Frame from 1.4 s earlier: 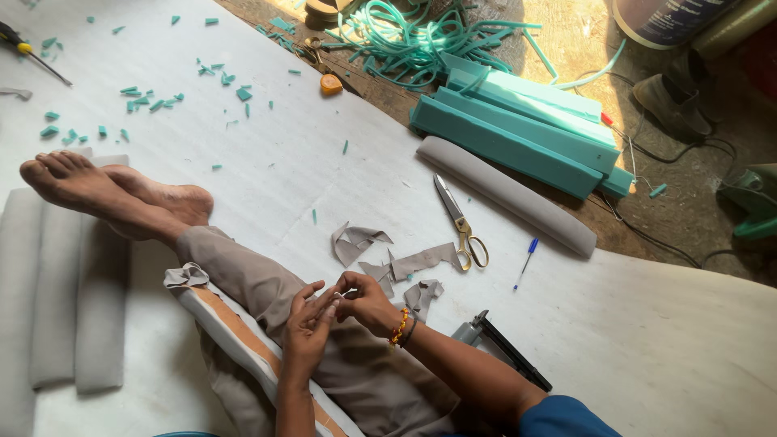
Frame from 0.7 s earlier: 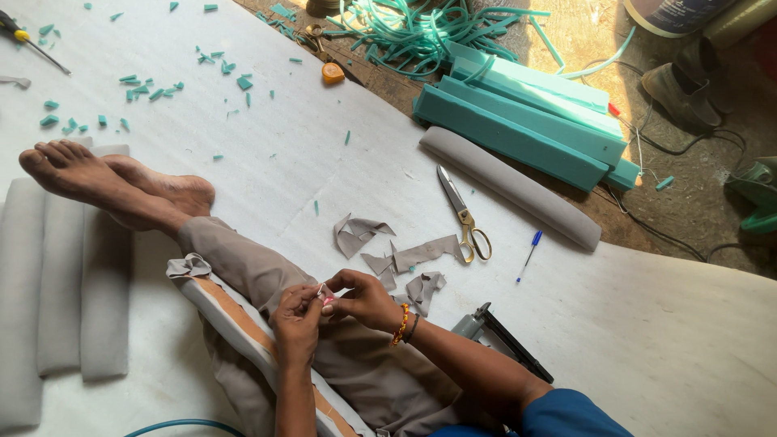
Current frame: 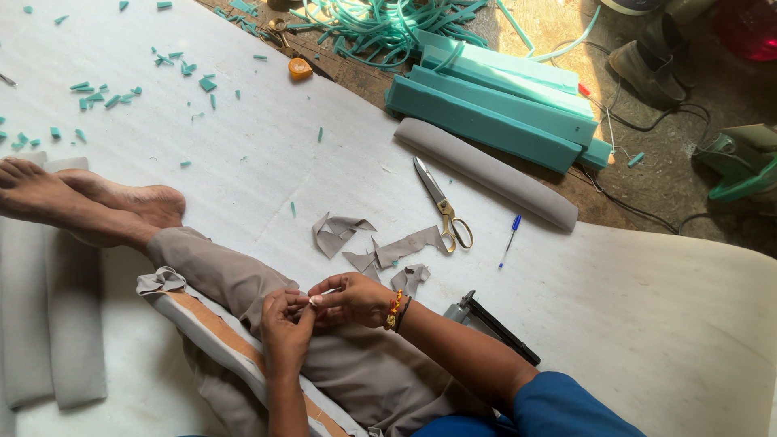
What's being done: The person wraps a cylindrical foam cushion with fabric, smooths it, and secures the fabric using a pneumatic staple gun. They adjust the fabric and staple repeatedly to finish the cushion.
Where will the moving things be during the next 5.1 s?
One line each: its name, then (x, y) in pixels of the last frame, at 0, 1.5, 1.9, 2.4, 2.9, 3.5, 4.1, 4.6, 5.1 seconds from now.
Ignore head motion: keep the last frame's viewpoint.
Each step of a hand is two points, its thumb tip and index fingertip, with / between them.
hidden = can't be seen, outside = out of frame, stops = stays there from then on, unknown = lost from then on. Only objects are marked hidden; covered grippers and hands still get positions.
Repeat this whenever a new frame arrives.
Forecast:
small pink packet: (311, 302) (320, 308) (317, 311) (410, 254) (594, 193) (624, 219) hidden hidden hidden
left hand: (311, 302)/(307, 302) (320, 309)/(318, 297) (325, 318)/(319, 299) (314, 313)/(310, 302) (310, 310)/(308, 298) (297, 313)/(298, 302) (299, 317)/(299, 306) (282, 332)/(284, 321) (164, 401)/(164, 388)
right hand: (318, 297)/(312, 297) (323, 300)/(318, 312) (315, 305)/(311, 316) (418, 248)/(406, 243) (600, 183)/(603, 185) (640, 210)/(644, 208) outside (312, 371)/(313, 381) (259, 316)/(251, 316)

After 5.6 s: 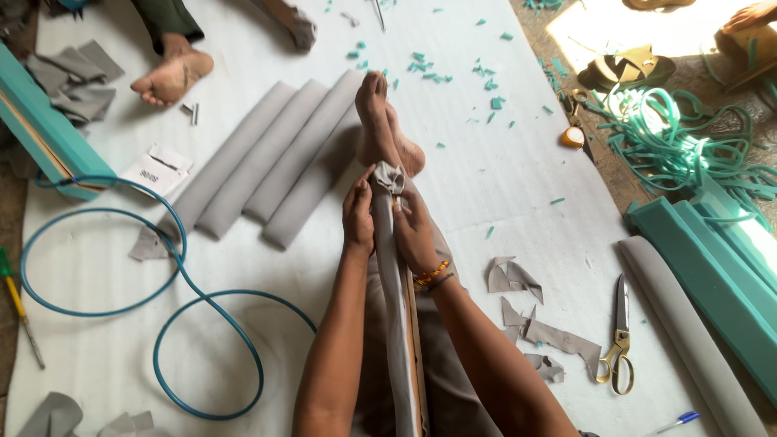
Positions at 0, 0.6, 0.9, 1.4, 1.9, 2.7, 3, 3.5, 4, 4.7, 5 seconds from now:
gray fabric-wrapped cushion with wooden backing: (398, 310) (494, 367) (490, 430) outside outside outside outside outside outside outside (470, 421)
left hand: (364, 184)/(375, 167) (417, 240)/(446, 230) (460, 273)/(446, 283) (481, 290)/(452, 289) (475, 280)/(452, 284) (473, 278)/(452, 280) (468, 273)/(454, 274) (456, 318)/(455, 305) (429, 293)/(418, 290) (424, 288)/(414, 277) (409, 260)/(408, 236)
right hand: (395, 207)/(396, 193) (435, 265)/(438, 234) (482, 303)/(457, 301) (467, 309)/(450, 311) (456, 309)/(448, 325) (474, 296)/(452, 297) (478, 296)/(457, 294) (462, 295)/(446, 297) (450, 298)/(439, 268) (410, 297)/(412, 288) (435, 284)/(430, 281)

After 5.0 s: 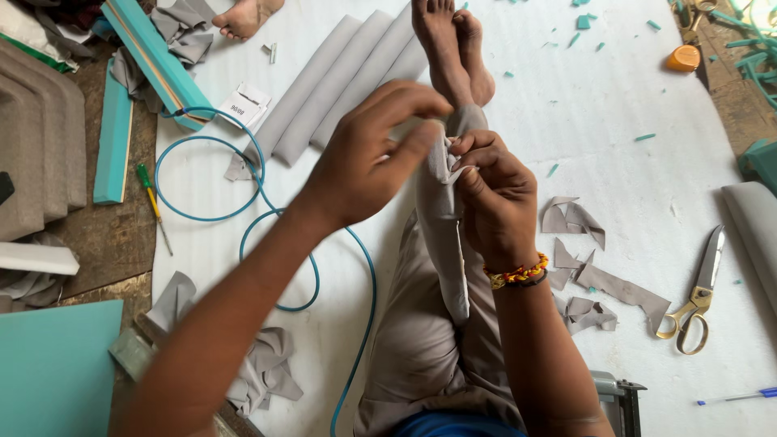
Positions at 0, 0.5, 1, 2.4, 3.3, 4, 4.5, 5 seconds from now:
gray fabric-wrapped cushion with wooden backing: (443, 228) (437, 218) (433, 220) (425, 232) (448, 242) (443, 219) (445, 228) (448, 228)
gray and red pneumatic staple gun: (618, 403) (618, 403) hidden hidden outside (673, 311) (517, 174) (513, 171)
left hand: (434, 134)/(439, 117) (456, 220)/(419, 163) (457, 216)/(426, 162) (414, 170)/(397, 148) (424, 173)/(408, 158) (420, 160)/(404, 144) (430, 162)/(406, 140) (427, 162)/(408, 142)
right hand: (465, 172)/(462, 170) (464, 169)/(455, 170) (454, 154)/(446, 148) (490, 176)/(488, 167) outside (655, 361)/(664, 343) (553, 199)/(522, 153) (539, 204)/(512, 154)

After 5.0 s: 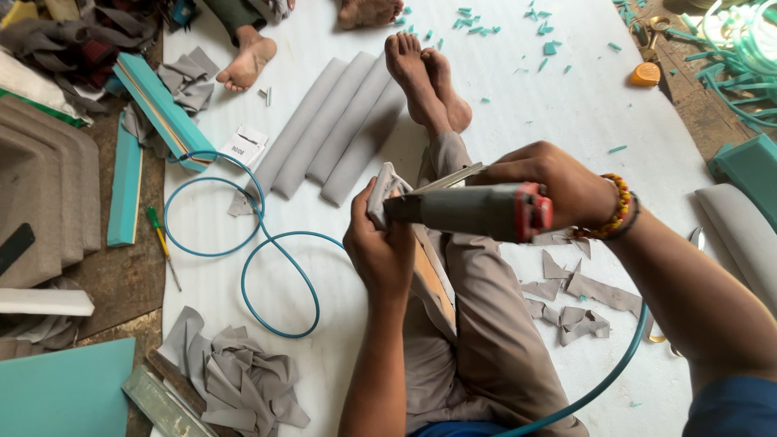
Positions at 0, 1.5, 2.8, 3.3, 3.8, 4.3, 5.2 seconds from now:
gray fabric-wrapped cushion with wooden backing: (421, 257) (430, 211) (412, 293) (407, 297) (405, 291) (405, 291) (407, 281)
gray and red pneumatic staple gun: (471, 204) (580, 316) stops
left hand: (397, 200)/(377, 183) (456, 214)/(408, 151) (434, 263)/(424, 215) (436, 258)/(425, 198) (439, 261)/(422, 201) (438, 254)/(426, 192) (433, 213)/(433, 187)
right hand: (498, 229)/(469, 188) (543, 234)/(545, 226) (471, 185)/(467, 196) (458, 197)/(449, 218) (455, 193)/(450, 219) (457, 193)/(447, 215) (457, 196)/(445, 215)

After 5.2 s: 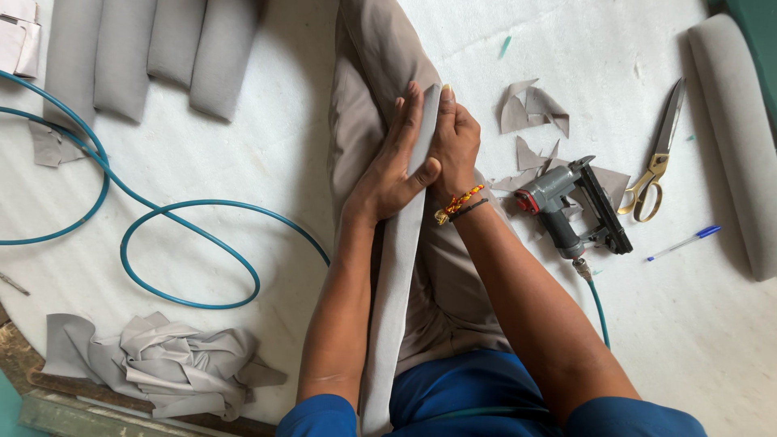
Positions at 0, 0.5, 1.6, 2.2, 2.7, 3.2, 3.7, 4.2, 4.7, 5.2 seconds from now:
gray fabric-wrapped cushion with wooden backing: (399, 255) (396, 249) (394, 270) (392, 273) (389, 276) (387, 276) (389, 274) (389, 267) (375, 243) (387, 290)
gray and red pneumatic staple gun: (571, 206) (571, 206) (571, 206) (564, 210) (467, 124) (473, 121) (463, 139) (568, 149) (551, 201) (535, 193)
left hand: (436, 169)/(414, 90) (413, 148)/(402, 79) (449, 176)/(402, 112) (452, 190)/(412, 117) (442, 193)/(414, 124) (444, 193)/(418, 130) (444, 193)/(418, 146) (446, 188)/(413, 123) (326, 164)/(349, 115) (138, 178)/(244, 129)
right hand: (449, 93)/(427, 121) (445, 89)/(422, 115) (448, 111)/(438, 133) (551, 244)/(567, 227) (494, 166)/(483, 135) (505, 162)/(503, 138) (487, 180)/(477, 150) (563, 194)/(590, 164) (519, 215)/(524, 190) (401, 339)/(429, 262)

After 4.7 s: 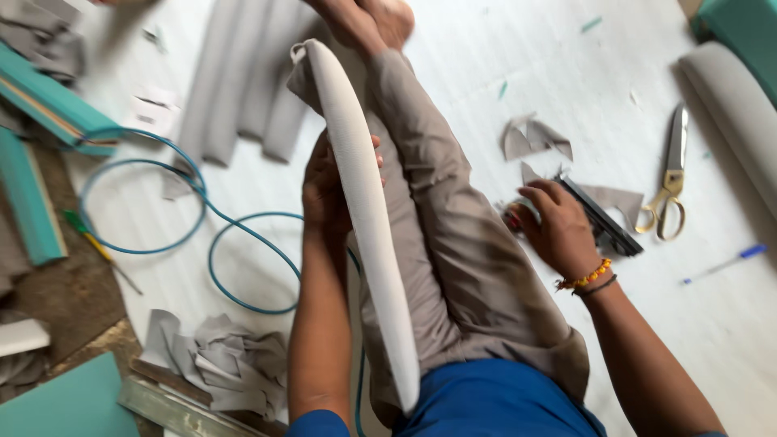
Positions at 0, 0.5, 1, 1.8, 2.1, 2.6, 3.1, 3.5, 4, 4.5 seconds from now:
gray fabric-wrapped cushion with wooden backing: (368, 218) (358, 236) (350, 194) (333, 191) (349, 208) (346, 197) (346, 195) (345, 175) (344, 189) (347, 184)
gray and red pneumatic staple gun: (575, 216) (560, 210) stops
left hand: (330, 157)/(347, 126) (207, 136)/(257, 114) (184, 101)/(256, 110) (227, 94)/(267, 117) (230, 101)/(272, 116) (208, 105)/(266, 90) (212, 95)/(274, 93) (214, 77)/(273, 87) (219, 81)/(271, 95) (225, 84)/(286, 90)
right hand: (519, 217)/(522, 193) (388, 299)/(395, 223) (281, 295)/(256, 218) (284, 190)/(306, 107) (338, 128)/(327, 124) (266, 230)/(272, 142) (379, 109)/(377, 103) (312, 263)/(326, 195) (358, 158)/(344, 165) (295, 216)/(304, 147)

